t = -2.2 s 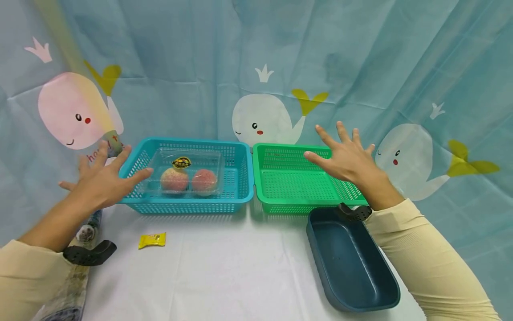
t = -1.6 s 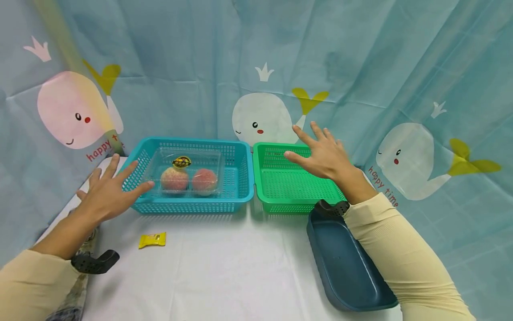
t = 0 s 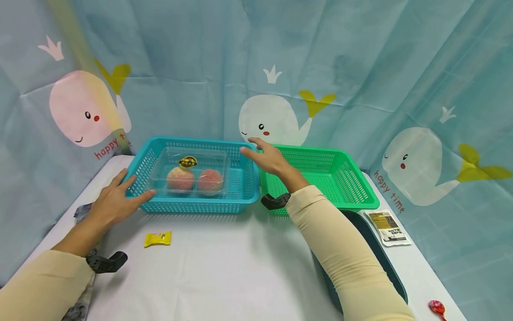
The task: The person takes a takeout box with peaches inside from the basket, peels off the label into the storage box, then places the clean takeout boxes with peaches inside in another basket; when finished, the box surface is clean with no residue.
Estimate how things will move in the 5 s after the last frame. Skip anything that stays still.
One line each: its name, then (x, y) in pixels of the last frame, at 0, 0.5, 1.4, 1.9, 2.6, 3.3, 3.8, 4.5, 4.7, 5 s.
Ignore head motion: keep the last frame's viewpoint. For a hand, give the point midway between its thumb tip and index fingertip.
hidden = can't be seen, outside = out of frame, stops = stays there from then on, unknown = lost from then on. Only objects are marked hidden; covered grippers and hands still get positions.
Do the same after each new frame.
clear plastic takeout box with two peaches: (191, 174) (191, 174) (191, 174) (190, 174) (194, 173) (207, 167) (220, 181) (235, 225) (236, 235) (236, 243)
round black and yellow label sticker: (188, 162) (188, 162) (188, 162) (187, 162) (192, 161) (206, 152) (218, 165) (234, 209) (235, 219) (235, 228)
right hand: (239, 143) (224, 152) (211, 161) (209, 166) (215, 161) (241, 157) (261, 170) (281, 213) (281, 223) (278, 233)

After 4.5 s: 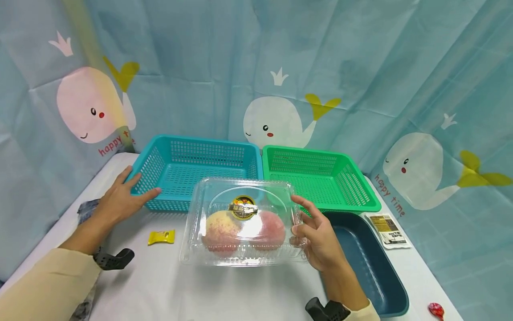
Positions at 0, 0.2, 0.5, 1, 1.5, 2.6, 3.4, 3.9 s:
clear plastic takeout box with two peaches: (244, 224) (243, 235) (243, 243) (244, 250) stops
round black and yellow label sticker: (243, 209) (243, 219) (243, 227) (243, 235) stops
right hand: (288, 213) (287, 223) (284, 233) (282, 240) (284, 244) stops

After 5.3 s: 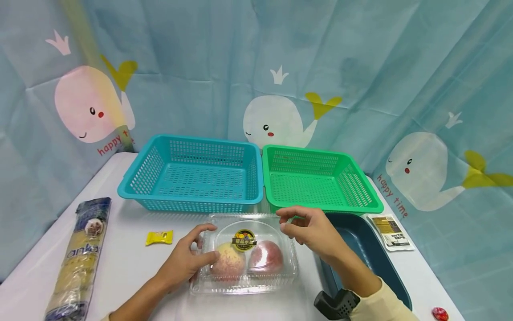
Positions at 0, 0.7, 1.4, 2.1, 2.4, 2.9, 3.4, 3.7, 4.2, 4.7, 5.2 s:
round black and yellow label sticker: (244, 240) (244, 240) (244, 240) (272, 234) (292, 236) (325, 241) (340, 249) (338, 256) (340, 259) stops
right hand: (274, 223) (244, 228) (242, 236) (269, 229) (288, 230) (322, 235) (337, 242) (335, 249) (335, 255) (341, 239) (355, 214)

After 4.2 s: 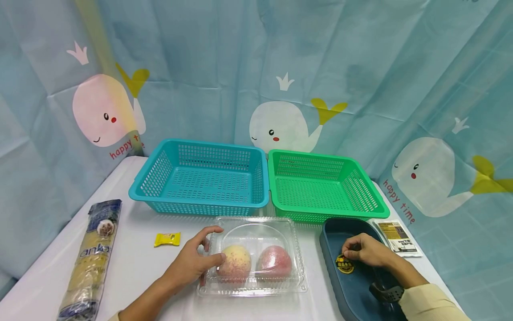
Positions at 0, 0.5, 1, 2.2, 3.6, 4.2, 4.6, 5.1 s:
clear plastic takeout box with two peaches: (252, 257) (253, 257) (253, 257) (254, 258) (307, 180) (328, 173) (333, 178) (328, 183)
left hand: (218, 246) (218, 246) (218, 246) (212, 255) (261, 165) (291, 158) (300, 165) (300, 171)
right hand: (341, 259) (346, 243) (360, 218) (372, 207) stops

